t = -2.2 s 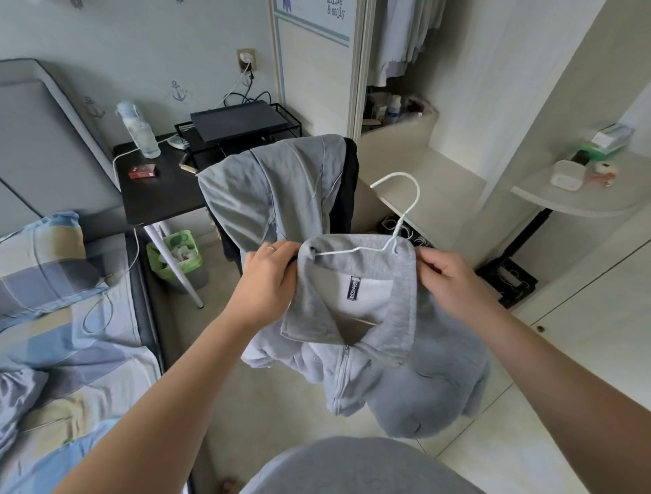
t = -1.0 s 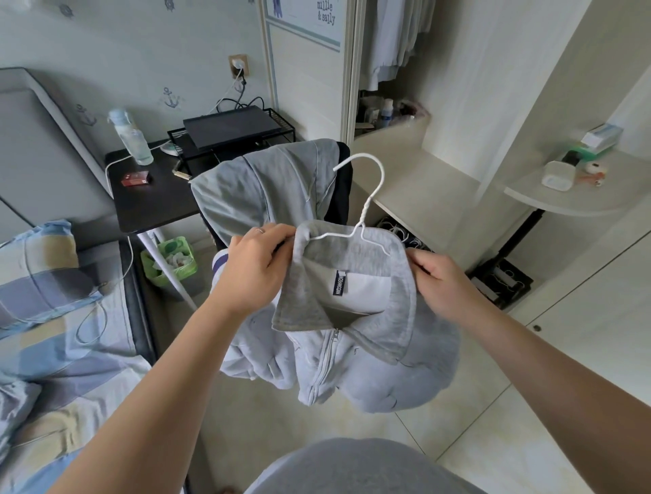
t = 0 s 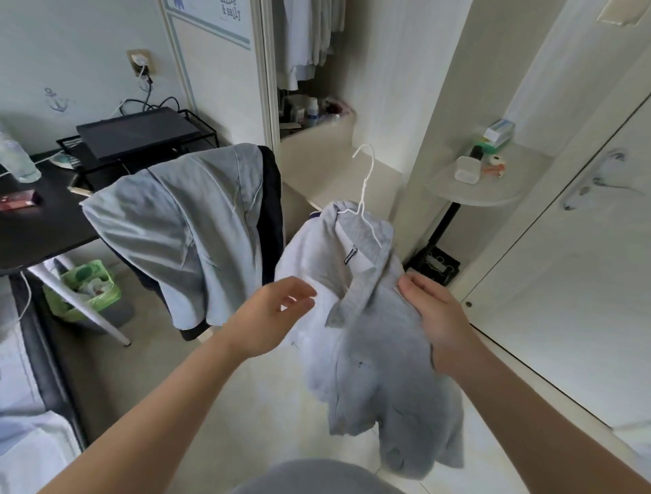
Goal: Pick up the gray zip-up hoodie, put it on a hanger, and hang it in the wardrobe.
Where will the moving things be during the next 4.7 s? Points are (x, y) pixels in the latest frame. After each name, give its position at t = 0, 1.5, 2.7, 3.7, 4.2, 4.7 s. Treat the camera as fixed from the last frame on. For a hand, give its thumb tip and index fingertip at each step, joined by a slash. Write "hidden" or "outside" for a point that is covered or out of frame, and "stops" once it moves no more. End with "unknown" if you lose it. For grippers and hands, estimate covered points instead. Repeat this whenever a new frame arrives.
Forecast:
gray zip-up hoodie: (368, 331) outside outside outside outside outside
white wire hanger: (361, 206) outside outside outside outside outside
left hand: (310, 299)/(316, 298) outside outside outside outside outside
right hand: (395, 280)/(388, 288) outside outside outside outside outside

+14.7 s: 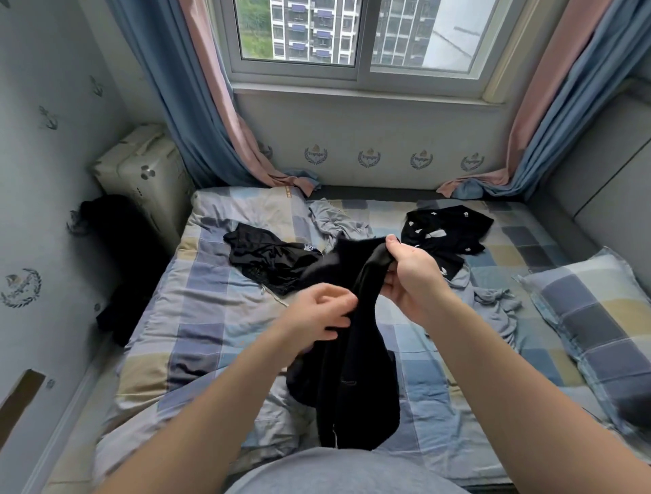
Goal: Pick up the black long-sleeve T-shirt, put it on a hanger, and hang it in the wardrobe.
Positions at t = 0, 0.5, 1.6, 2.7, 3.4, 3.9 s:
black long-sleeve T-shirt: (351, 351) (350, 330) (317, 315) (321, 322) (450, 432) outside
left hand: (352, 299)/(351, 299) (318, 304)/(326, 310) (285, 270)/(290, 271) (292, 275)/(282, 265) (418, 364)/(427, 372) outside
right hand: (386, 237)/(372, 252) (386, 243)/(374, 240) (366, 262)/(360, 270) (371, 297)/(372, 302) (581, 488)/(557, 459) outside

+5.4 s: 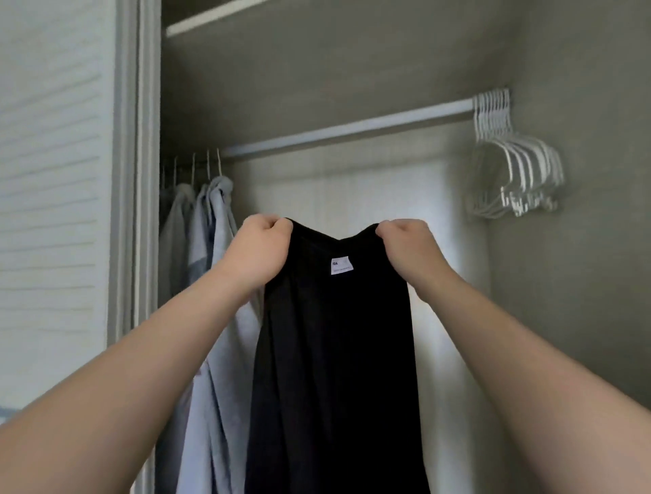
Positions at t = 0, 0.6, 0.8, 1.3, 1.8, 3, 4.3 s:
black long-sleeve T-shirt: (336, 356) (377, 244) (369, 247) (375, 254) (312, 256) hidden hidden
white wire hanger: hidden hidden hidden (463, 136) (387, 140) hidden hidden
left hand: (283, 223)/(281, 235) (339, 104)/(337, 115) (359, 123)/(359, 129) (349, 133)/(351, 140) (278, 109)/(277, 122) unknown
right hand: (382, 231)/(399, 238) (468, 112)/(463, 106) (500, 124)/(500, 110) (505, 111)/(502, 97) (436, 150)/(431, 153) unknown

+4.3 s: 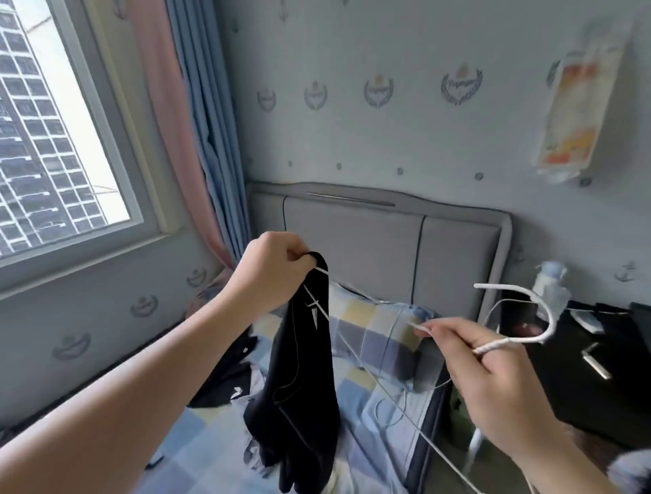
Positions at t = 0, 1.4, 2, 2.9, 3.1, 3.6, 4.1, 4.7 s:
black long-sleeve T-shirt: (300, 382) outside outside outside outside outside outside outside
white wire hanger: (417, 367) (376, 451) (343, 398) (315, 433) (323, 443) (372, 452) (399, 451) (409, 463)
left hand: (310, 258)/(313, 266) (348, 432)/(354, 438) (321, 407)/(329, 425) (288, 428)/(292, 439) (298, 442)/(288, 462) (305, 446)/(313, 451) (294, 441)/(304, 447) (246, 414)/(264, 407)
right hand: (441, 331)/(415, 336) (390, 455)/(378, 456) (347, 493)/(350, 462) outside (426, 486)/outside (394, 448)/(413, 465) (396, 448)/(411, 485) (413, 464)/(412, 488)

